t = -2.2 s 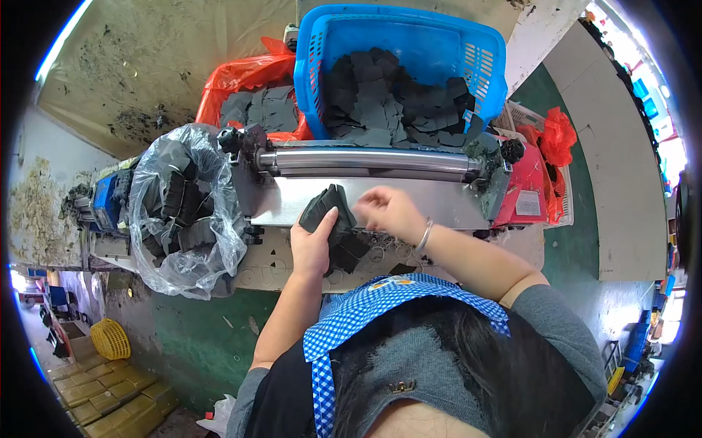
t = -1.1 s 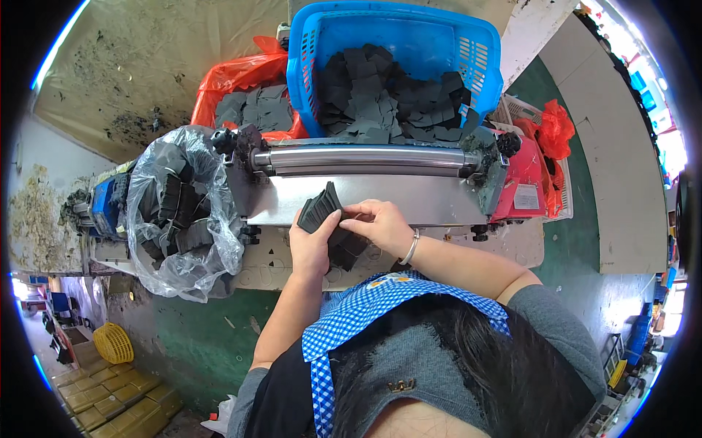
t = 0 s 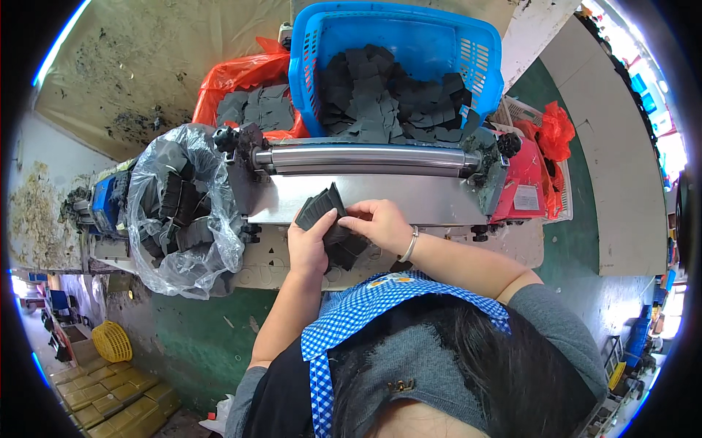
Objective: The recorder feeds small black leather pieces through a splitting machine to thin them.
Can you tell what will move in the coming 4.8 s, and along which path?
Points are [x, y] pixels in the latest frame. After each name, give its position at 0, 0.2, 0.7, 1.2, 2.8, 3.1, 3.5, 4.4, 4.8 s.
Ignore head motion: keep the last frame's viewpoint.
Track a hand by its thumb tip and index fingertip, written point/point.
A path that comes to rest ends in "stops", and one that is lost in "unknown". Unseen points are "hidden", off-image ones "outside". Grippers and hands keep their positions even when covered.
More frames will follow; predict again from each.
stack of black leather pieces: [321, 208] [323, 209] [320, 209] [325, 204] [324, 207] [330, 208] [332, 206] [336, 203] [321, 210]
left hand: [334, 212]/[327, 201] [336, 214]/[329, 204] [331, 212]/[322, 204] [338, 206]/[332, 197] [334, 209]/[323, 205] [334, 213]/[330, 207] [337, 210]/[333, 209] [342, 213]/[339, 210] [330, 214]/[329, 209]
right hand: [345, 221]/[345, 214] [346, 222]/[346, 217] [371, 185]/[369, 195] [348, 219]/[350, 201] [357, 211]/[355, 209] [362, 204]/[359, 211] [351, 217]/[352, 216] [348, 226]/[349, 217] [354, 214]/[353, 222]

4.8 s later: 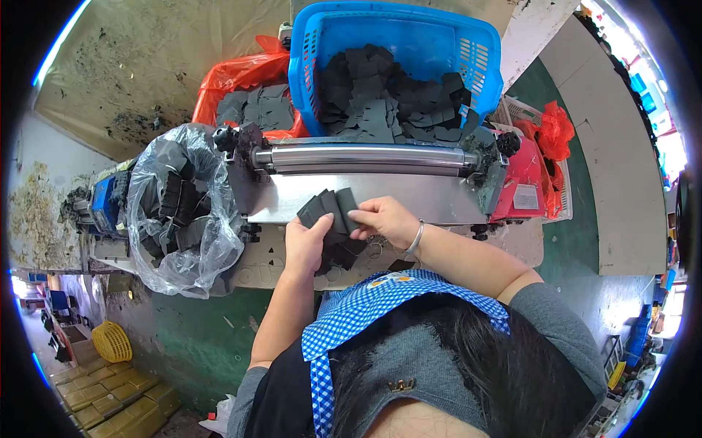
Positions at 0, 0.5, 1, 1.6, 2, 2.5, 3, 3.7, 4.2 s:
stack of black leather pieces: [321, 209] [321, 204] [333, 202] [332, 205] [336, 202] [338, 199] [340, 196] [338, 199] [344, 194]
left hand: [330, 213]/[329, 208] [332, 203]/[329, 200] [337, 210]/[339, 208] [339, 206]/[340, 211] [342, 205]/[340, 212] [346, 203]/[347, 207] [346, 204]/[345, 212] [343, 199]/[340, 210] [347, 196]/[344, 208]
right hand: [354, 213]/[353, 221] [379, 181]/[376, 191] [350, 218]/[349, 208] [351, 212]/[350, 220] [357, 207]/[358, 214] [352, 209]/[352, 214] [358, 203]/[357, 209] [380, 176]/[376, 186] [372, 185]/[370, 196]

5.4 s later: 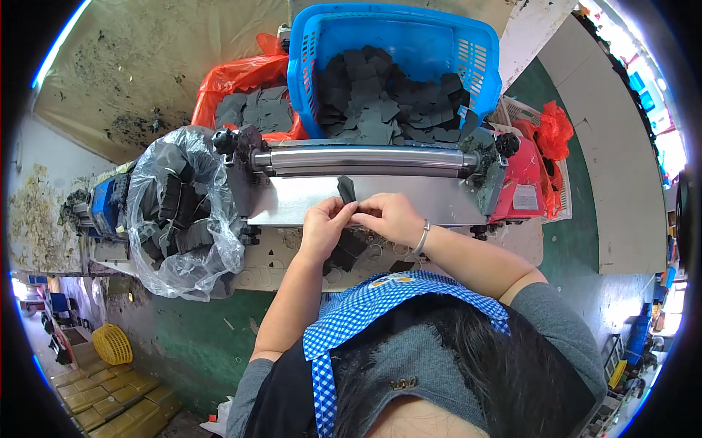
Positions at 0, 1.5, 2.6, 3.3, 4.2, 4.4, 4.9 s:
thick stack of black leather pieces: hidden [318, 265] [318, 265] [320, 272] [329, 213] [324, 215] [321, 218]
left hand: [355, 206]/[353, 210] [346, 208]/[344, 217] [304, 267]/[286, 252] [322, 289]/[309, 258] [337, 220]/[337, 200] [334, 222]/[336, 204] [332, 221]/[330, 207]
right hand: [359, 217]/[362, 216] [385, 181]/[381, 189] [392, 175]/[388, 185] [356, 262]/[344, 230] [348, 237]/[350, 215] [350, 237]/[353, 215] [362, 217]/[358, 220]

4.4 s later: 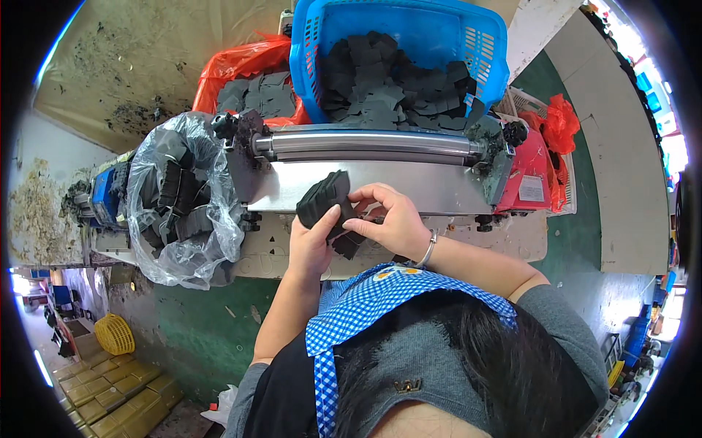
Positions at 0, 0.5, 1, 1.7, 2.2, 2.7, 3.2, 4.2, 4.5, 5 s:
thick stack of black leather pieces: [325, 201] [322, 204] [319, 201] [325, 199] [318, 198] [328, 196] [324, 189] [325, 187] [333, 188] [322, 186]
small black leather piece: hidden [349, 202] [383, 160] hidden hidden hidden hidden hidden hidden hidden
left hand: [335, 208]/[338, 190] [333, 207]/[331, 192] [329, 203]/[325, 190] [334, 201]/[326, 190] [332, 199]/[326, 188] [342, 197]/[331, 187] [337, 189]/[333, 178] [340, 187]/[333, 177] [343, 186]/[335, 176] [334, 182]/[330, 175]
right hand: [352, 224]/[354, 201] [364, 203]/[360, 206] [382, 175]/[379, 180] [366, 194]/[367, 204] [381, 177]/[379, 188] [358, 202]/[360, 202] [374, 183]/[372, 190] [372, 183]/[374, 193] [363, 187]/[367, 196] [378, 173]/[378, 183]

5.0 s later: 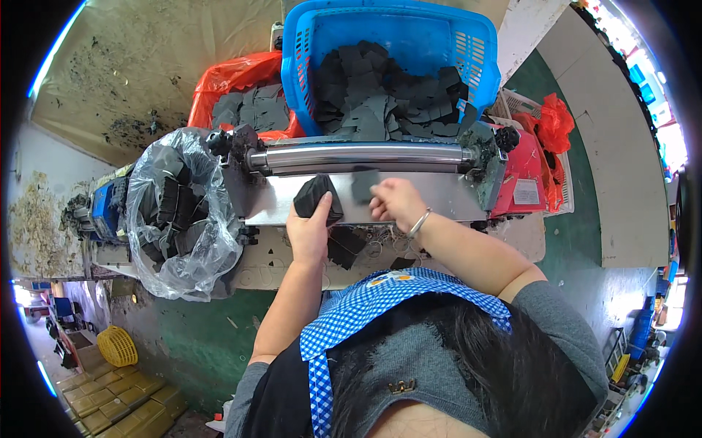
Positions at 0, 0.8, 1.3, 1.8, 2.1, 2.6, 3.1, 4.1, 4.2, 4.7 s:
thick stack of black leather pieces: [317, 198] [322, 204] [308, 219] [309, 202] [308, 202] [311, 201] [318, 200] [323, 202] stops
left hand: [328, 194]/[324, 188] [333, 207]/[334, 198] [320, 223]/[318, 211] [318, 204]/[313, 194] [320, 203]/[318, 195] [324, 201]/[324, 194] [327, 201]/[332, 195] [336, 203]/[333, 194] [338, 205]/[333, 196] [342, 212]/[337, 200]
right hand: [372, 184]/[372, 194] [377, 144]/[380, 148] [383, 108]/[387, 103] [372, 180]/[372, 185] [373, 189]/[372, 198] [374, 183]/[374, 193] [375, 181]/[375, 191] [346, 212]/[354, 208] [346, 213]/[355, 208] [344, 225]/[355, 211]

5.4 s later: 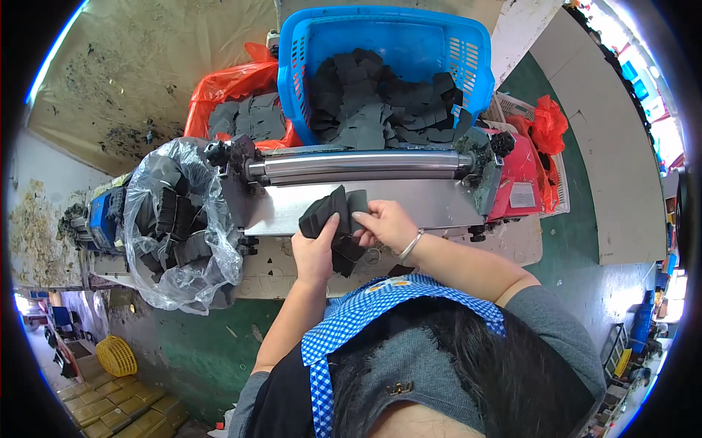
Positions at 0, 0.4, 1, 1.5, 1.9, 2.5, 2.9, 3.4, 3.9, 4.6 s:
thick stack of black leather pieces: [324, 214] [322, 211] [295, 218] [302, 214] [309, 213] [314, 213] [309, 220] [314, 215] stops
left hand: [335, 216]/[331, 207] [335, 213]/[328, 203] [307, 220]/[295, 208] [314, 217]/[304, 206] [321, 214]/[311, 202] [329, 217]/[324, 206] [326, 227]/[321, 216] [324, 219]/[316, 210] [313, 217]/[303, 204] [326, 213]/[317, 201]
right hand: [355, 214]/[358, 221] [344, 224]/[349, 213] [372, 185]/[366, 197] [371, 187]/[366, 195] [371, 179]/[368, 190] [341, 227]/[342, 212] [338, 235]/[336, 217] [351, 202]/[350, 206] [359, 199]/[356, 206] [365, 196]/[361, 207]

